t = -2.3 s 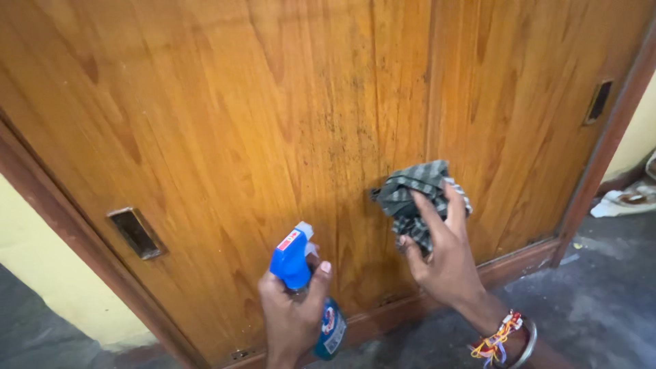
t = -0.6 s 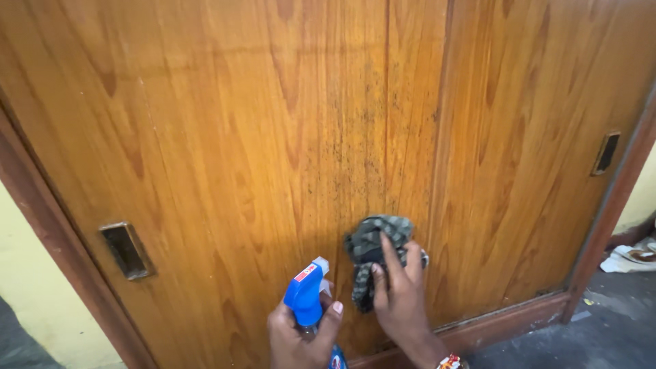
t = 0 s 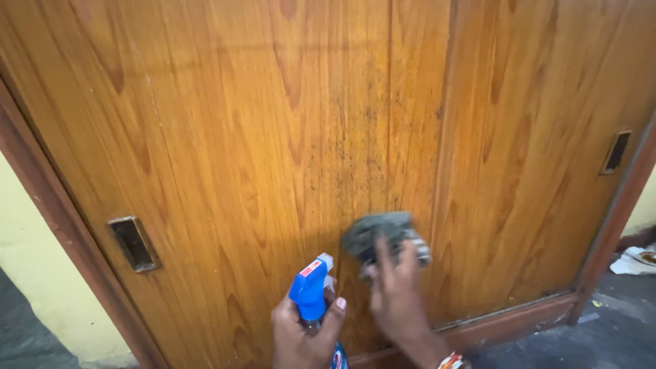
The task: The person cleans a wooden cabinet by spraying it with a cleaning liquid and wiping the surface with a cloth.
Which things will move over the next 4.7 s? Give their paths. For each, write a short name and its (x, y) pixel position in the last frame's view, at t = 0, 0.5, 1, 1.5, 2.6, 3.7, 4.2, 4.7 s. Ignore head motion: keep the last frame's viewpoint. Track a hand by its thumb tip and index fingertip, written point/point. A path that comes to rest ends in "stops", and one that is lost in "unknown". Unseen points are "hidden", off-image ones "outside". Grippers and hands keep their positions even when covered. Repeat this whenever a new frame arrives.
blue spray bottle: (315, 320) (313, 320) (318, 323) (309, 317) (299, 322) (329, 331) (324, 328) (332, 332)
grey checked cloth: (383, 242) (388, 241) (330, 263) (399, 225) (391, 261) (343, 261) (427, 239) (348, 263)
left hand: (339, 301)/(326, 268) (338, 303)/(324, 269) (342, 306)/(329, 270) (331, 303)/(321, 269) (322, 302)/(311, 264) (349, 317)/(338, 284) (345, 312)/(333, 275) (353, 317)/(342, 282)
right hand: (375, 272)/(378, 231) (386, 263)/(390, 238) (331, 309)/(322, 286) (382, 249)/(405, 225) (386, 273)/(392, 238) (344, 288)/(345, 256) (413, 234)/(447, 218) (361, 281)/(367, 248)

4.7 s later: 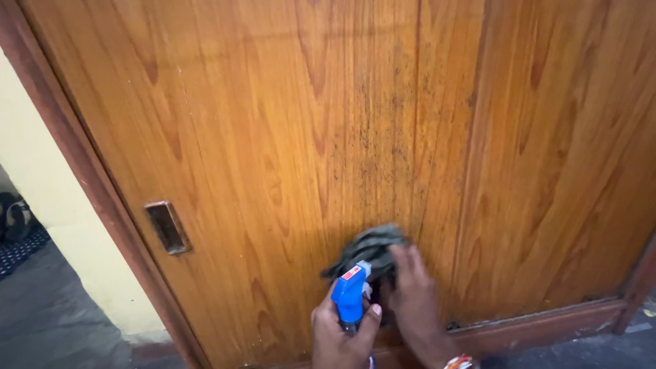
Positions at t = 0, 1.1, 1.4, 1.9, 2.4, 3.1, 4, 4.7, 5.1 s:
blue spray bottle: (352, 321) (344, 322) (342, 322) (345, 319) (343, 284) (342, 309) (350, 317) (346, 308) (326, 312)
grey checked cloth: (371, 254) (417, 229) (366, 253) (427, 226) (477, 148) (449, 143) (389, 219) (412, 153) (385, 210)
left hand: (374, 309)/(364, 273) (365, 307)/(357, 270) (364, 306)/(357, 274) (368, 303)/(354, 267) (370, 250)/(358, 228) (371, 273)/(357, 234) (381, 287)/(371, 275) (375, 276)/(366, 247) (360, 275)/(347, 257)
right hand: (384, 273)/(391, 240) (399, 249)/(418, 222) (362, 296)/(351, 273) (410, 254)/(425, 217) (473, 161)/(489, 125) (441, 160)/(471, 118) (388, 253)/(378, 232) (398, 201)/(396, 159) (389, 247)/(370, 220)

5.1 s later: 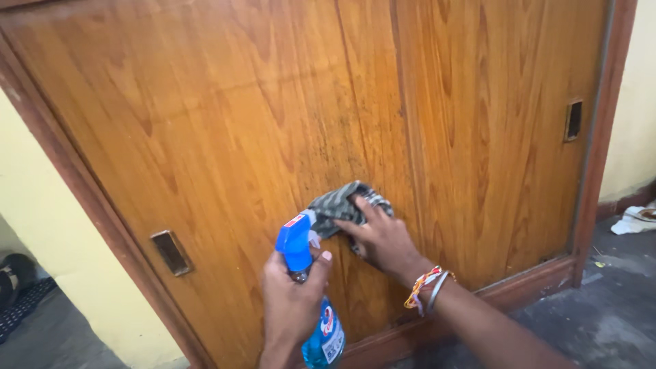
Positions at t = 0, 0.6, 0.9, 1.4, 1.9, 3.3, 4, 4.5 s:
blue spray bottle: (306, 287) (309, 287) (312, 291) (318, 291) (302, 297) (286, 316) (289, 298) (234, 296)
grey checked cloth: (346, 210) (342, 175) (349, 205) (358, 151) (373, 182) (366, 93) (354, 220) (389, 34)
left hand: (327, 256)/(318, 246) (326, 256)/(319, 241) (333, 259)/(326, 248) (340, 263)/(333, 256) (323, 267)/(310, 242) (305, 296)/(298, 282) (310, 267)/(298, 236) (249, 248)/(236, 237)
right hand: (355, 238)/(335, 219) (353, 206)/(331, 186) (374, 240)/(345, 229) (354, 191)/(341, 166) (382, 207)/(352, 194) (348, 139)/(351, 90) (360, 258)/(335, 239) (351, 55)/(390, 0)

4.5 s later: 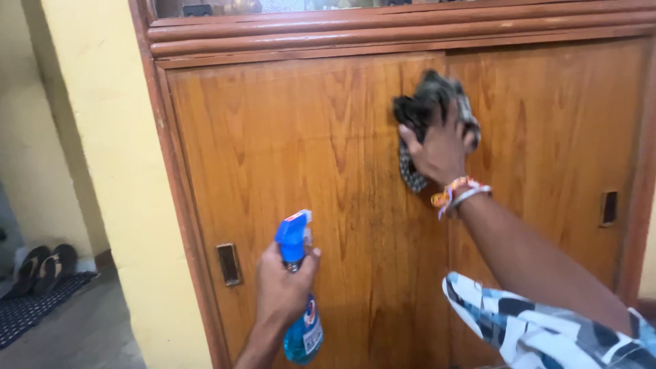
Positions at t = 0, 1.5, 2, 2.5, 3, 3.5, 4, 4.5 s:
blue spray bottle: (298, 283) (358, 265) (344, 276) (347, 278) (359, 284) (349, 291) (355, 284) (358, 278)
grey checked cloth: (433, 121) (400, 210) (448, 130) (504, 276) (432, 184) (381, 242) (549, 232) (395, 243)
left hand: (316, 249)/(307, 240) (366, 226)/(362, 226) (360, 251)/(355, 249) (360, 248)/(357, 244) (374, 257)/(371, 252) (363, 261)/(360, 258) (367, 253)/(364, 252) (370, 248)/(366, 243)
right hand: (404, 131)/(436, 100) (373, 248)/(367, 228) (421, 150)/(419, 123) (498, 246)/(521, 250) (408, 192)/(423, 163) (382, 292)/(363, 279) (531, 235)/(556, 217) (381, 268)/(368, 248)

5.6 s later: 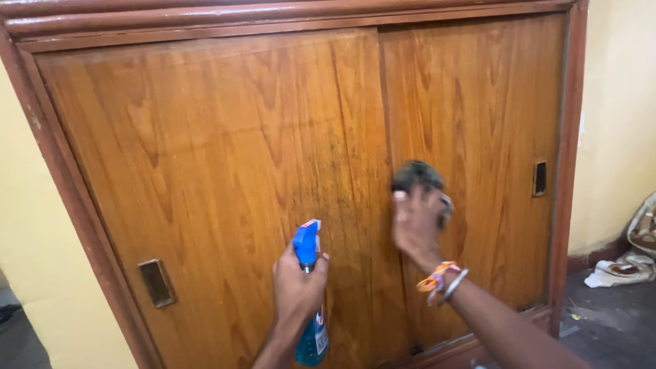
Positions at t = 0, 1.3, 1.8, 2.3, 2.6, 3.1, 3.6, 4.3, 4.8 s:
blue spray bottle: (310, 285) (360, 273) (334, 287) (355, 277) (379, 261) (316, 282) (306, 286) (324, 279) (308, 285)
grey checked cloth: (420, 188) (449, 193) (343, 185) (427, 229) (426, 236) (335, 247) (378, 133) (437, 215) (357, 266)
left hand: (324, 253)/(316, 241) (375, 246)/(369, 241) (343, 253)/(332, 249) (377, 249)/(370, 226) (392, 226)/(378, 224) (327, 248)/(307, 244) (320, 246)/(302, 243) (339, 252)/(325, 246) (320, 257)/(305, 242)
right hand: (398, 193)/(418, 180) (429, 190)/(452, 168) (332, 218)/(321, 201) (402, 236)/(424, 214) (391, 252)/(412, 222) (324, 288)/(317, 270) (361, 165)/(364, 133) (425, 202)/(443, 199) (358, 315)/(330, 297)

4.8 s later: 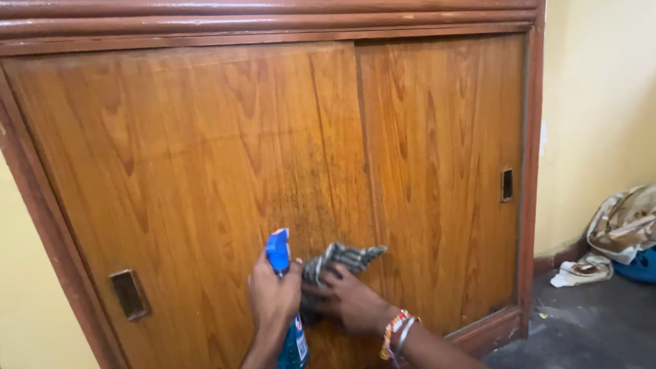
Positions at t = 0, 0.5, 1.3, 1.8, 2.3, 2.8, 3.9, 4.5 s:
blue spray bottle: (285, 290) (287, 297) (286, 299) (274, 310) (271, 304) (271, 307) (275, 310) (284, 311)
grey checked cloth: (334, 271) (386, 193) (374, 156) (313, 255) (335, 326) (306, 193) (362, 256) (390, 206)
left hand: (297, 261)/(282, 247) (299, 275)/(294, 264) (298, 274)/(290, 262) (290, 286)/(283, 278) (285, 274)/(280, 263) (284, 273)/(278, 267) (289, 279)/(284, 270) (300, 282)/(293, 266)
right hand: (336, 319)/(308, 302) (378, 231)/(374, 200) (359, 168)/(361, 149) (319, 303)/(287, 274) outside/(333, 362) (321, 215)/(301, 188) (360, 279)/(351, 251) (399, 196)/(397, 176)

